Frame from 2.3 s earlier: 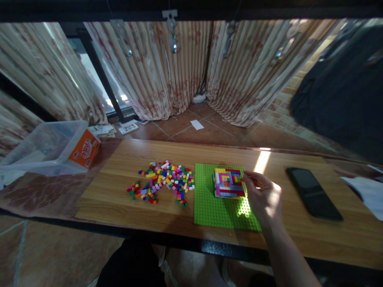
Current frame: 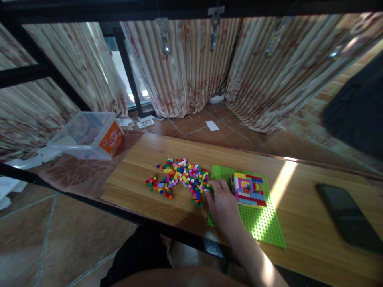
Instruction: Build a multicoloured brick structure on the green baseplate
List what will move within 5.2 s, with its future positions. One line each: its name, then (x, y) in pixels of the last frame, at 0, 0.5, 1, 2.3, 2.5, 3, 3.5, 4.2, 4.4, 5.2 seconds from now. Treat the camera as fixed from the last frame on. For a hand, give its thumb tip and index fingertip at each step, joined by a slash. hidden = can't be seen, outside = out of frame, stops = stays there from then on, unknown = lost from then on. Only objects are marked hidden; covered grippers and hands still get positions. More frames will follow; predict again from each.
small white brick: (206, 190) (218, 188) (234, 184) hidden hidden hidden hidden hidden hidden hidden
right hand: (209, 190)/(207, 185) (213, 188)/(205, 182) (237, 189)/(235, 178) (270, 187)/(265, 188) (266, 186)/(261, 188) (263, 183)/(259, 185) (264, 183)/(260, 186) (264, 182)/(262, 185) (269, 180)/(268, 181) (246, 187)/(238, 183)

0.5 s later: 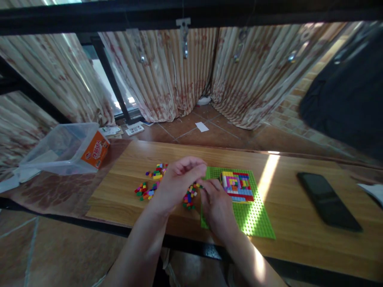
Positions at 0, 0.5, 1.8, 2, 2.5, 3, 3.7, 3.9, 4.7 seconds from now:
small white brick: (208, 189) (221, 184) hidden hidden hidden hidden hidden hidden hidden
left hand: (210, 170)/(209, 173) (223, 185)/(222, 182) (217, 181)/(222, 179) (218, 182)/(223, 179) (216, 181)/(222, 179) (215, 180)/(222, 178) (218, 183)/(225, 179) (220, 184)/(226, 178) (225, 186)/(229, 179)
right hand: (203, 190)/(195, 184) (224, 188)/(222, 178) (256, 182)/(253, 184) (252, 182)/(249, 184) (249, 179)/(247, 181) (250, 179)/(247, 182) (250, 178)/(249, 181) (254, 176)/(253, 177) (233, 185)/(226, 182)

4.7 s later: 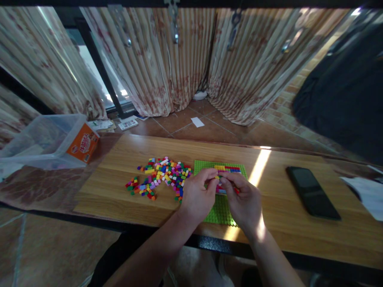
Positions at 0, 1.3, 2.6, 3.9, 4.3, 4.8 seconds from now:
left hand: (216, 180)/(220, 173) (218, 180)/(223, 180) (218, 181)/(223, 179) (217, 186)/(218, 174) (217, 189)/(218, 173) (216, 190)/(218, 173)
right hand: (224, 179)/(217, 176) (241, 176)/(240, 174) (241, 172)/(242, 169) (244, 179)/(243, 177) (239, 178)/(240, 175) (243, 176)/(243, 175)

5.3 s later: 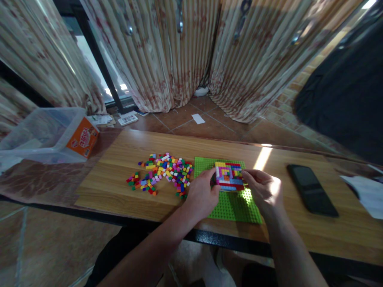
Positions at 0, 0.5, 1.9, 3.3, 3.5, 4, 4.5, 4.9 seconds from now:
long white brick: hidden hidden hidden (208, 173) (205, 172) (199, 167) (190, 163) (193, 165)
small green brick: hidden hidden hidden (205, 181) (201, 180) (197, 175) hidden hidden
small red brick: hidden hidden hidden hidden (205, 183) (202, 175) (192, 182) hidden
left hand: (217, 186)/(220, 169) (219, 187)/(221, 169) (163, 161)/(165, 159) (210, 175)/(208, 178) (207, 172)/(205, 177) (200, 166)/(200, 171) (191, 164)/(190, 164) (195, 167)/(193, 167)
right hand: (241, 171)/(240, 173) (247, 171)/(244, 173) (238, 172)/(237, 172) (208, 178)/(207, 179) (207, 179)/(205, 179) (200, 178)/(197, 176) (193, 185)/(188, 185) (194, 179)/(193, 174)

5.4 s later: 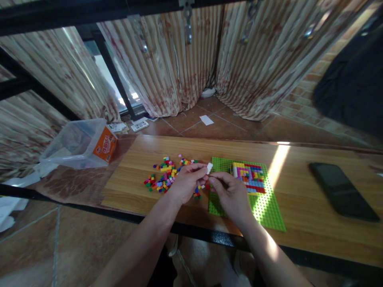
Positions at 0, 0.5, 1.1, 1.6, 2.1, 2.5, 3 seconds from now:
long white brick: (209, 167) (208, 165) (249, 179) (256, 178) (258, 178) (259, 179) hidden
left hand: (212, 169)/(211, 170) (211, 165)/(210, 169) (235, 174)/(238, 182) (245, 188)/(250, 174) (249, 192)/(253, 176) stops
right hand: (211, 179)/(206, 178) (209, 184)/(204, 185) (259, 182)/(253, 182) (265, 179)/(261, 181) (263, 179)/(262, 178) (263, 178)/(263, 178) (285, 169)/(278, 174)

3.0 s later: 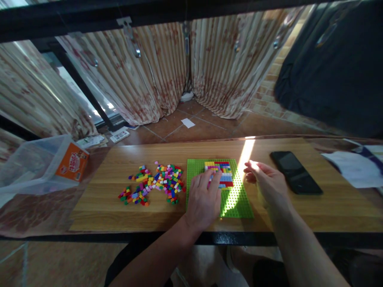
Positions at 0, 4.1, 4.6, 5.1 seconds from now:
right hand: (244, 163)/(242, 168) (174, 194)/(173, 193) (174, 195)/(172, 192) (174, 189)/(172, 188)

